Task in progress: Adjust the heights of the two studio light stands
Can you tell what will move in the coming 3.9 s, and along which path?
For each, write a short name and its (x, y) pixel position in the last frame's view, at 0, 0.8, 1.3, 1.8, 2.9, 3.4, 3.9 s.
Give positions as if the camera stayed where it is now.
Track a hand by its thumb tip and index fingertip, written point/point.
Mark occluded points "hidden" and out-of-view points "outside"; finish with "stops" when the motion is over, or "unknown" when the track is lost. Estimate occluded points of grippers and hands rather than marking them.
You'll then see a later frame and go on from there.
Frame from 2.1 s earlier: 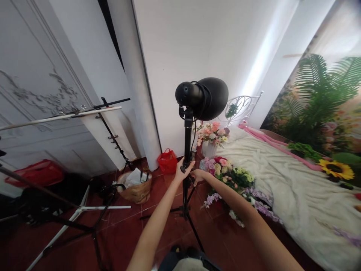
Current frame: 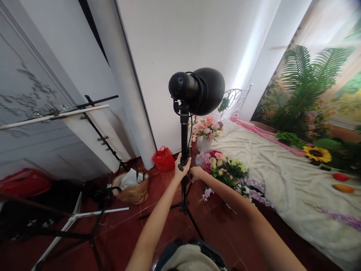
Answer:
light stand with round black reflector lamp: (184, 145) (185, 156) (184, 158) (184, 133) (184, 156) stops
left hand: (191, 158)/(188, 158) (190, 167)/(188, 166) (189, 168)/(187, 169) (192, 149)/(190, 147) (190, 167)/(187, 168) stops
right hand: (192, 181)/(191, 176) (193, 186)/(190, 172) (193, 186)/(190, 172) (193, 185)/(190, 172) (194, 176)/(190, 173) (191, 167)/(189, 168) (188, 171)/(188, 173)

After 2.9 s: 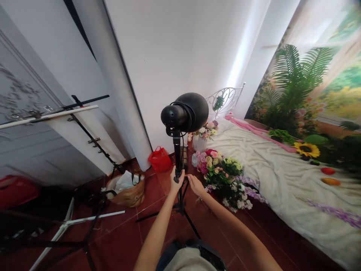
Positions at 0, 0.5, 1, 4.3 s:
light stand with round black reflector lamp: (178, 160) (180, 160) (181, 159) (179, 170)
right hand: (190, 178)/(185, 176) (186, 169)/(184, 170) (183, 173)/(183, 175) unknown

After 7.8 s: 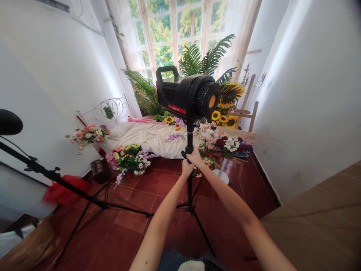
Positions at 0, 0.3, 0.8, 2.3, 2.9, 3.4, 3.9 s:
light stand with boxy black LED light with red label: (190, 147) (190, 134) stops
right hand: (186, 154)/(186, 151) (184, 141)/(186, 140) (185, 141)/(187, 135) (196, 175)/(196, 178) (196, 172)/(194, 179) (196, 173)/(193, 178) (193, 175)/(195, 178)

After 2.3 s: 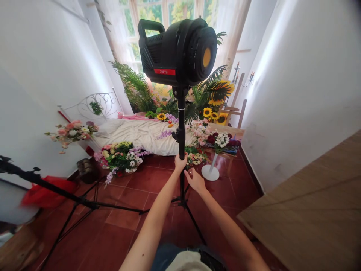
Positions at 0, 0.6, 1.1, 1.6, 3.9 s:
left hand: (187, 155)/(187, 154) (188, 155)/(187, 154) (188, 156)/(187, 155) (188, 157)/(188, 157) outside
right hand: (187, 170)/(187, 174) (187, 167)/(185, 174) (188, 169)/(184, 173) (184, 170)/(186, 173) (28, 181)/(28, 185)

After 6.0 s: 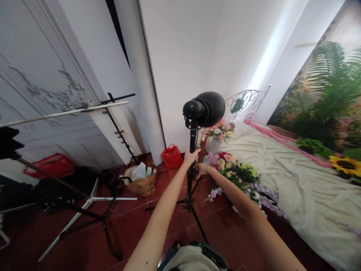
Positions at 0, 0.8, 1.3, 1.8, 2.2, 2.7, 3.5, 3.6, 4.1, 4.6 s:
light stand with round black reflector lamp: (192, 154) (192, 153) (192, 152) (192, 142) (194, 123) (194, 132) stops
left hand: (201, 149)/(197, 154) (200, 150)/(198, 156) (191, 170)/(190, 166) unknown

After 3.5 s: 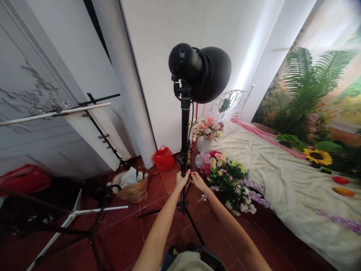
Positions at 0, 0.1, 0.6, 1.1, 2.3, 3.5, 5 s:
light stand with round black reflector lamp: (184, 137) (185, 137) (185, 138) (185, 137) (185, 137) (184, 139) (193, 177)
left hand: (190, 171)/(189, 176) (190, 171)/(188, 176) (190, 171)/(188, 176) (190, 171)/(188, 176) (190, 171)/(189, 175) (190, 174)/(188, 176) outside
right hand: (191, 174)/(191, 174) (191, 175)/(191, 174) (195, 178)/(194, 175) (193, 177)/(193, 175) (193, 179)/(189, 172) (189, 176)/(190, 174) outside

